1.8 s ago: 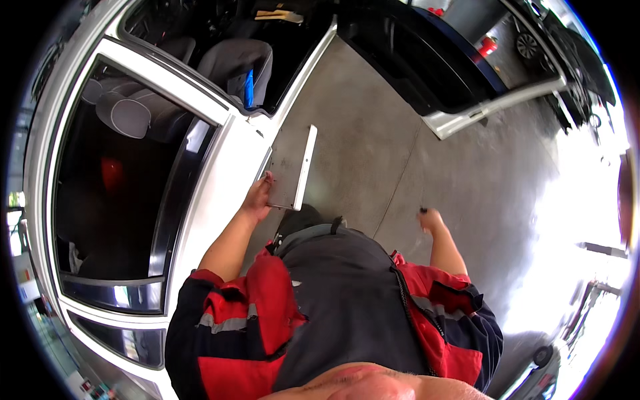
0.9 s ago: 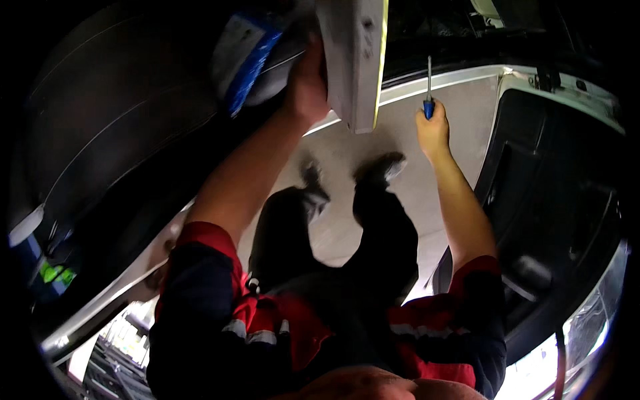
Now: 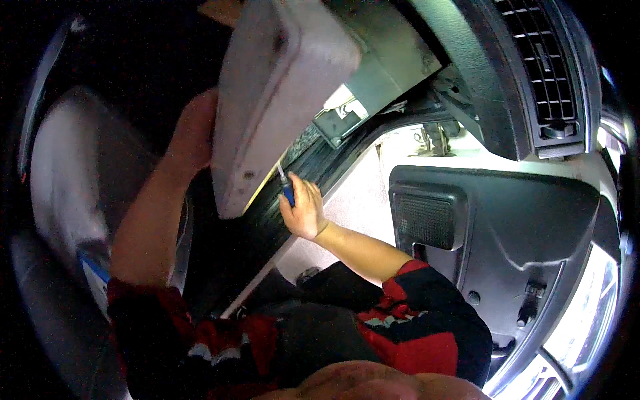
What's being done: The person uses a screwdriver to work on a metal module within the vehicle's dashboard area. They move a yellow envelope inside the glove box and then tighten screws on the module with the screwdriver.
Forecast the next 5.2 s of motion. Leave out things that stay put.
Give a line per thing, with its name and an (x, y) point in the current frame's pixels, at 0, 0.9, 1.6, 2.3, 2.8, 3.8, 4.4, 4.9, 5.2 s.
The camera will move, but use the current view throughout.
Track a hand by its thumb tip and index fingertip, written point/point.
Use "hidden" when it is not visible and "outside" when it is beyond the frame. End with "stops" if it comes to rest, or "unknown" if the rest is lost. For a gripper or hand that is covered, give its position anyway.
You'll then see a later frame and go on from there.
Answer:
white rectangular LED work light: (275, 100) (377, 197) (364, 185) (365, 181) (367, 180) (363, 188) (348, 183) (352, 195) (344, 186)
blue-handled screwdriver: (287, 188) (384, 114) (383, 116) (382, 120) (378, 117) (374, 120) (375, 123) (378, 118) (373, 117)
left hand: (216, 82)/(239, 85) (329, 206)/(333, 173) (316, 201)/(312, 165) (320, 198)/(314, 166) (321, 198)/(317, 165) (314, 209)/(307, 174) (293, 203)/(288, 165) (300, 216)/(303, 171) (290, 203)/(297, 165)
right hand: (281, 196)/(292, 170) (374, 118)/(373, 111) (390, 121)/(372, 108) (396, 120)/(372, 114) (398, 117)/(370, 115) (394, 108)/(356, 116) (376, 121)/(361, 118) (374, 120)/(364, 112) (369, 117)/(360, 115)

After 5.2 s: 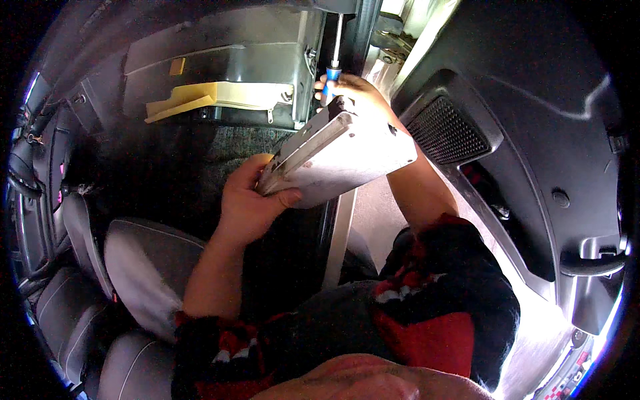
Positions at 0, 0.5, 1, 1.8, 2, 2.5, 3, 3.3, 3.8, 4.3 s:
white rectangular LED work light: (338, 154) (330, 147) (325, 151) (321, 160) (333, 151) (342, 141) (336, 136) (335, 135) (333, 133) (330, 133)
left hand: (296, 198)/(281, 163) (284, 195)/(274, 160) (287, 190)/(268, 156) (291, 188)/(271, 149) (296, 184)/(279, 148) (301, 179)/(284, 148) (299, 176)/(282, 145) stops
right hand: (326, 79)/(324, 83) (320, 85)/(329, 92) (317, 86)/(314, 83) (312, 97)/(313, 95) (319, 94)/(314, 89) (316, 94)/(314, 91) (318, 95)/(315, 90) (323, 93)/(322, 91) (322, 94)/(318, 90) (322, 98)/(316, 92)

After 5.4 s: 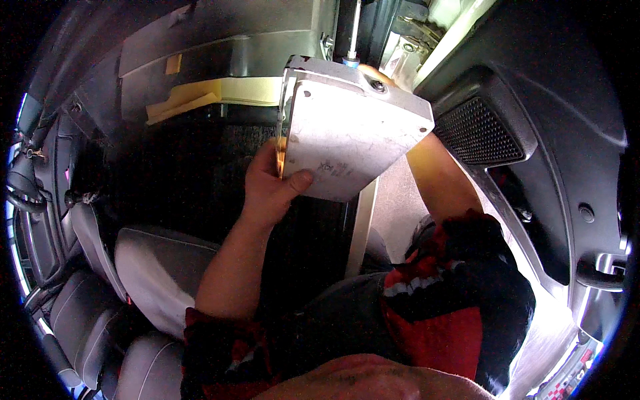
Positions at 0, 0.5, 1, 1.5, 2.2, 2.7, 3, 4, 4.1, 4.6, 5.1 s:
white rectangular LED work light: (349, 127) (350, 124) (343, 122) (309, 120) (234, 125) (234, 122) (236, 116) (254, 119) (255, 119) (249, 120) (258, 120)
blue-handled screwdriver: (351, 60) (352, 55) (352, 52) (353, 37) (350, 68) (347, 68) (350, 67) (355, 60) (358, 61) (354, 64) (358, 36)
left hand: (312, 174)/(295, 143) (313, 171)/(295, 140) (311, 170)/(293, 138) (291, 170)/(276, 134) (217, 189)/(238, 139) (218, 189)/(239, 139) (214, 182)/(236, 131) (222, 166)/(240, 125) (222, 165)/(240, 125) (218, 161)/(238, 126) (220, 157)/(244, 121)
right hand: (336, 90)/(333, 79) (334, 90)/(333, 79) (343, 90)/(335, 79) (348, 75)/(336, 73) (339, 72)/(336, 69) (337, 81)/(331, 77) (338, 82)/(336, 82) (345, 84)/(339, 74) (343, 86)/(338, 76) (343, 84)/(340, 79) (350, 75)/(344, 70)

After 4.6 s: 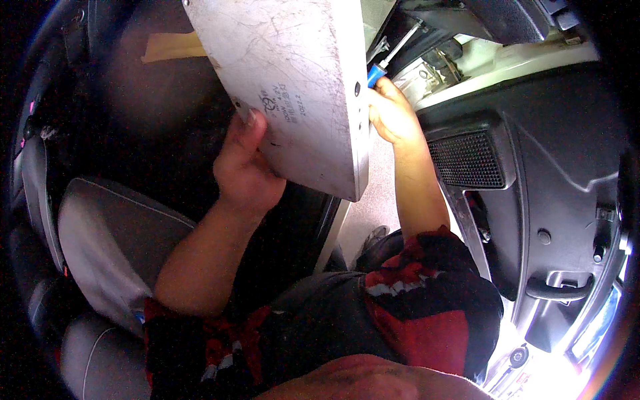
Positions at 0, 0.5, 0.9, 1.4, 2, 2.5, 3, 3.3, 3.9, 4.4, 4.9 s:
white rectangular LED work light: (292, 85) (301, 89) (300, 87) (254, 71) (197, 106) (229, 96) (257, 100) (251, 103) (351, 101) (300, 73) (300, 73)
blue-handled screwdriver: (376, 73) (391, 51) (383, 58) (376, 74) (375, 74) (377, 83) (382, 84) (368, 105) hidden hidden hidden
left hand: (243, 117)/(272, 88) (248, 112)/(279, 85) (253, 113)/(281, 86) (198, 110)/(248, 68) (177, 120)/(225, 110) (193, 108)/(242, 107) (192, 106)/(248, 83) (187, 109)/(249, 73) (376, 209)/(338, 167) (364, 232)/(308, 169) (349, 195)/(313, 152)
right hand: (360, 86)/(356, 81) (371, 81)/(363, 74) (368, 78)/(361, 74) (371, 78)/(364, 75) (369, 74)/(363, 70) (369, 68)/(370, 59) (421, 23)/(403, 19) (401, 39)/(391, 39) (308, 163)/(309, 156) (212, 154)/(216, 147) (233, 135)/(232, 130)

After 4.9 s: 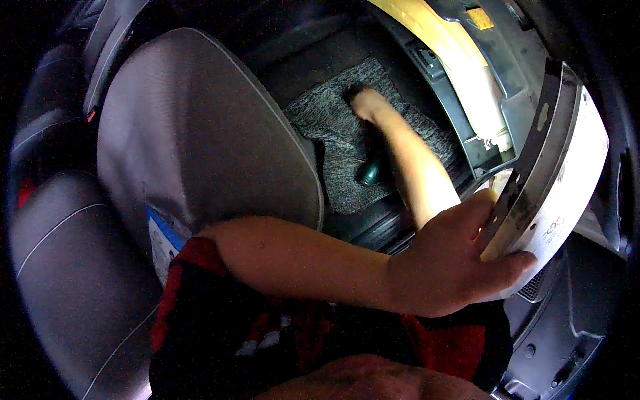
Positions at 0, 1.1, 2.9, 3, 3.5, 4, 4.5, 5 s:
white rectangular LED work light: (548, 180) (545, 183) (506, 296) (503, 294) (513, 290) (496, 279) (495, 220) (498, 133)
gray plastic glove box: (490, 70) (490, 70) (484, 71) (485, 69) (491, 70) (490, 65) (489, 50) (525, 107)
left hand: (523, 270)/(510, 222) (526, 250)/(502, 215) (466, 289)/(482, 259) (461, 290)/(479, 258) (473, 290)/(484, 262) (455, 273)/(474, 240) (470, 247)/(476, 196) (442, 132)/(483, 156)
right hand: (358, 108)/(357, 102) (356, 134)/(373, 113) (515, 144)/(510, 134) (524, 134)/(519, 124) (529, 134)/(522, 128) (527, 136)/(520, 133) (517, 125)/(508, 132) (552, 183)/(568, 177)

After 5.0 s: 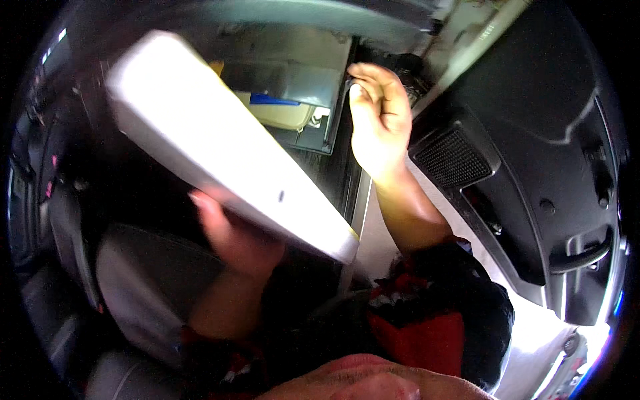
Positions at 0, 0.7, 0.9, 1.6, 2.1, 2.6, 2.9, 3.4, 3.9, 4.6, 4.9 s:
white rectangular LED work light: (230, 150) (254, 157) (242, 148) (229, 146) (210, 152) (369, 185) (391, 158) (396, 88) (434, 28) (422, 37) (433, 54)
left hand: (188, 201)/(242, 169) (172, 188)/(203, 136) (181, 177)/(214, 129) (182, 179)/(216, 137) (193, 177)/(219, 137) (383, 163)/(416, 129) (419, 149)/(449, 126) (419, 144)/(424, 119) (421, 116)/(433, 99) (403, 107)/(428, 93) (408, 108)/(434, 94)
right hand: (349, 89)/(368, 61) (399, 44)/(309, 9) (422, 1)/outside (407, 8)/outside (321, 226)/(289, 142) (432, 212)/(444, 180) (480, 202)/(498, 151) (438, 149)/(447, 81) (385, 54)/outside (399, 3)/outside (432, 27)/outside

